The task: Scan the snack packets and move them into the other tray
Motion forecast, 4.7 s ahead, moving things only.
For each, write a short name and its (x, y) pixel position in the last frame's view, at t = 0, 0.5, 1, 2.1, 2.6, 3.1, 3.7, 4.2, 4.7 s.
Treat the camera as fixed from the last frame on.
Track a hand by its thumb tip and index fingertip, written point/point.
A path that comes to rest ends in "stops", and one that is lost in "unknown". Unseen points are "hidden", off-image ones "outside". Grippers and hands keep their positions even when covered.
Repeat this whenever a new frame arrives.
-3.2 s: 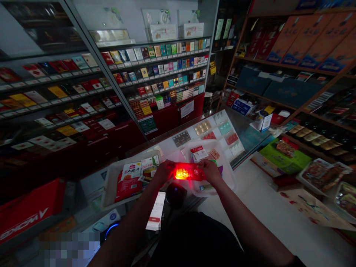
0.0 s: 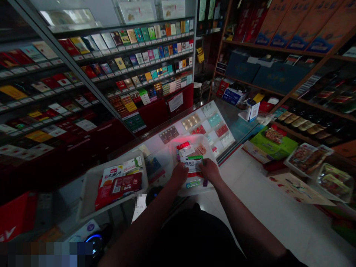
white snack packet with black lettering: (194, 167) (194, 165) (179, 166) (154, 182) (157, 181) (142, 174) (124, 186) (121, 186) (121, 186)
left hand: (187, 169)/(187, 167) (187, 166)/(187, 165) (168, 166)/(169, 164) (141, 177)/(144, 176) (146, 174)/(149, 173) (129, 171)/(132, 168) (113, 184)/(115, 180) (116, 181)/(116, 181) (149, 177)/(150, 174)

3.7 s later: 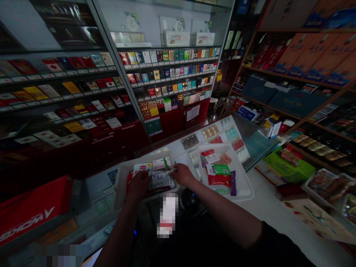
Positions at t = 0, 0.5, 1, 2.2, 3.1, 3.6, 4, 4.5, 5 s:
purple candy stick: (234, 182) (234, 182) (234, 182) (231, 172) (203, 170) (191, 176) (189, 180) (179, 176) (164, 175)
left hand: (149, 177)/(149, 174) (153, 175)/(151, 175) (191, 174)/(189, 171) unknown
right hand: (173, 174)/(173, 170) (180, 172)/(178, 171) (206, 172)/(203, 170) (232, 173)/(236, 170) (218, 169)/(218, 170) (207, 179)/(205, 180) (205, 185)/(203, 186) (195, 178)/(194, 181) (176, 183)/(177, 182)

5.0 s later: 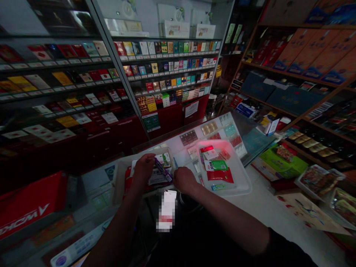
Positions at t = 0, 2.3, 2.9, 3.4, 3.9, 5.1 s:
green snack packet: (217, 165) (217, 163) (221, 164) (208, 165) (192, 171) (156, 173)
right hand: (175, 178)/(176, 178) (225, 163)/(225, 160) (230, 162)/(229, 162) (219, 165)/(219, 164) (204, 172)/(203, 171) (164, 180)/(164, 176)

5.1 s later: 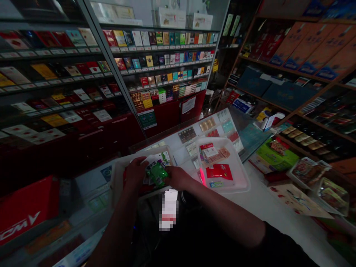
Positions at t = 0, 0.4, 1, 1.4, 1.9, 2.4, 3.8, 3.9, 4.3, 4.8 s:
bright red square snack packet: (220, 171) (220, 171) (220, 171) (220, 171) (226, 165) (226, 160) (199, 161) (199, 161) (199, 162) (182, 157)
left hand: (147, 162)/(146, 158) (149, 162)/(146, 160) (175, 155)/(173, 153) (215, 162)/(217, 160) (219, 166)/(220, 165) (220, 158)/(219, 158) (196, 165)/(195, 165) (196, 165)/(195, 164) (197, 166)/(196, 165) (181, 160)/(179, 158)
right hand: (166, 180)/(165, 176) (171, 176)/(169, 173) (210, 168)/(211, 168) (222, 168)/(220, 167) unknown

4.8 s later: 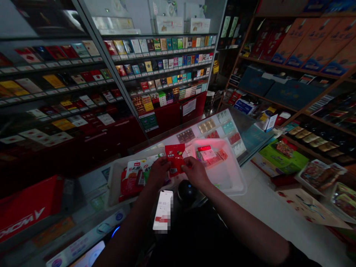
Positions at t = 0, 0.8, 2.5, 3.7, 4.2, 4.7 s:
bright red square snack packet: (175, 159) (132, 175) stops
red candy stick: (204, 148) (204, 148) (204, 147) (191, 160) (189, 168) (187, 167)
left hand: (172, 162)/(172, 159) (124, 176)/(124, 174) unknown
right hand: (184, 167)/(182, 165) (146, 187)/(145, 181) (211, 147)/(210, 144) (203, 161)/(200, 159) (199, 172)/(197, 170) (197, 170)/(197, 169)

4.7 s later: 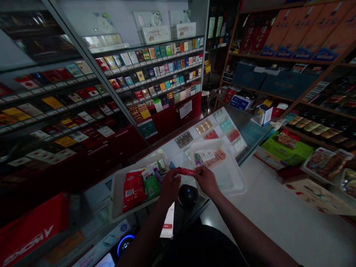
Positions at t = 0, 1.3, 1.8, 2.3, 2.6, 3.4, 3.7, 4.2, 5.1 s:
red candy stick: (186, 171) (163, 164) (163, 164) (163, 164) (163, 164) hidden hidden hidden hidden
green and purple gum pack: (199, 159) (197, 160) (198, 164) (198, 165) (199, 163) (186, 172) (185, 174) (188, 174) (194, 178)
left hand: (180, 178)/(180, 170) (195, 155)/(199, 155) (200, 154)/(200, 154) (202, 156)/(202, 156) (198, 155)/(201, 155) (181, 168)/(178, 164) (180, 172)/(179, 168) (182, 175)/(181, 170) (185, 176)/(187, 173)

